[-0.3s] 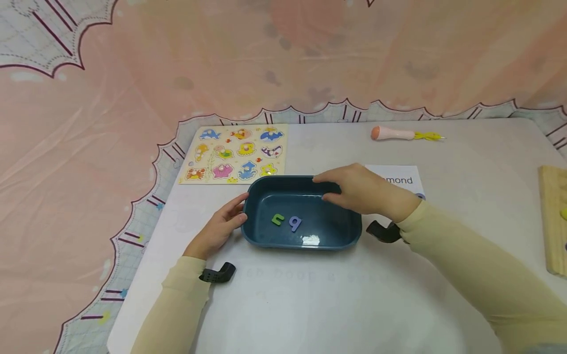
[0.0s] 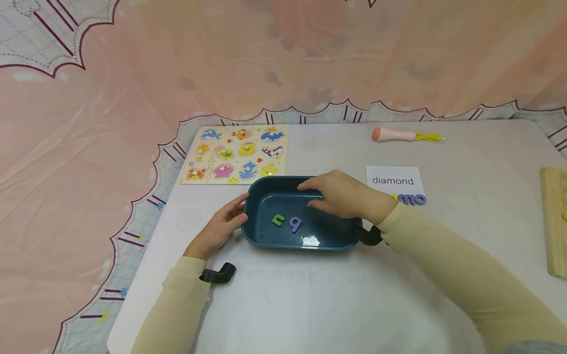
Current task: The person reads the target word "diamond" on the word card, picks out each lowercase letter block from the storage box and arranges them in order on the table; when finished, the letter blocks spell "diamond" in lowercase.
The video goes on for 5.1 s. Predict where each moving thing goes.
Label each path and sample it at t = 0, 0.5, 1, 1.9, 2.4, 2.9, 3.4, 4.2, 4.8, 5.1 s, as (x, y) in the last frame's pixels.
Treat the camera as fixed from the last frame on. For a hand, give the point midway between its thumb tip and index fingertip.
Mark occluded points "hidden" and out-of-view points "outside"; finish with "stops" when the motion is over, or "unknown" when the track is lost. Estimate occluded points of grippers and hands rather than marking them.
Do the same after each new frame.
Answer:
green letter n block: (278, 219) (278, 219) (278, 219) (278, 219) (278, 220) (278, 219) (279, 220) (278, 211) (308, 192) (334, 185)
right hand: (298, 198) (286, 200) (276, 207) (272, 216) (272, 217) (271, 219) (270, 222) (270, 214) (300, 195) (328, 187)

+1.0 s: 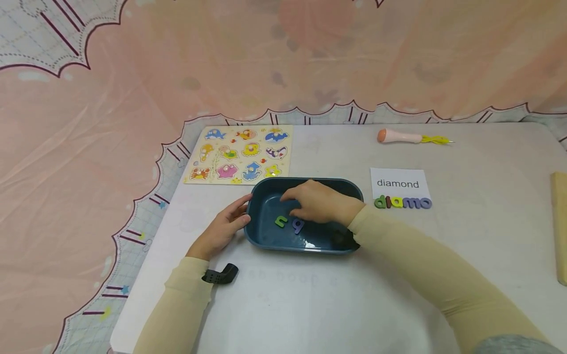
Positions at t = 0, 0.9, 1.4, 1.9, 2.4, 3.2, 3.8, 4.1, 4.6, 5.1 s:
green letter n block: (281, 221) (281, 221) (281, 221) (281, 221) (282, 221) (281, 213) (312, 194) (338, 187) (395, 187) (429, 197)
right hand: (279, 208) (275, 217) (275, 219) (274, 220) (273, 223) (273, 215) (303, 197) (332, 189) (388, 189) (422, 197)

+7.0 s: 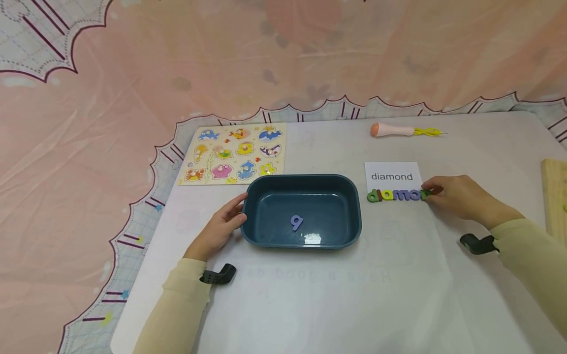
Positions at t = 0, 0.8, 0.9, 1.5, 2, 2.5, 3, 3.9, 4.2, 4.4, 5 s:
right hand: (418, 194) (417, 194) (417, 193) (417, 191) (395, 191) (350, 197) (309, 212) (290, 223) stops

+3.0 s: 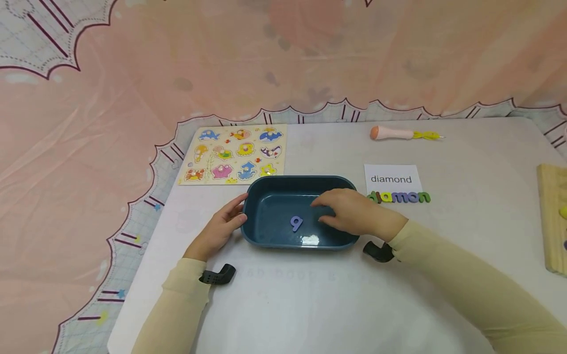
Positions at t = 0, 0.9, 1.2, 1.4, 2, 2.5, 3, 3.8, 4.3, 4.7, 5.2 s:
purple letter d block: (296, 223) (295, 224) (297, 225) (298, 226) (299, 228) (300, 227) (295, 232) (295, 236) (297, 229) (296, 225) (299, 217)
right hand: (310, 213) (290, 224) (290, 225) (291, 225) (291, 227) (294, 224) (292, 225) (291, 234) (292, 227) (292, 223) (294, 217)

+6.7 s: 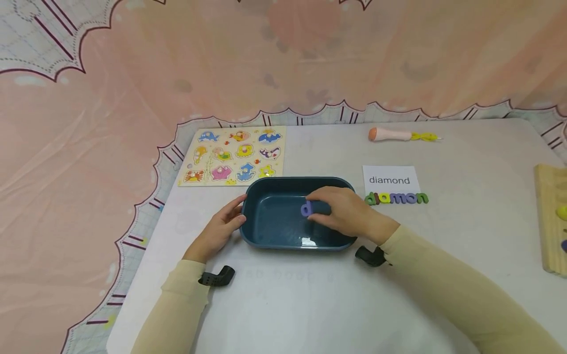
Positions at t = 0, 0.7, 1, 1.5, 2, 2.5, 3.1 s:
purple letter d block: (307, 209) (360, 198) (390, 196) (431, 195) (439, 199) (436, 196) (433, 196)
right hand: (302, 209) (357, 198) (386, 196) (424, 196) (435, 198) (433, 194) (428, 195)

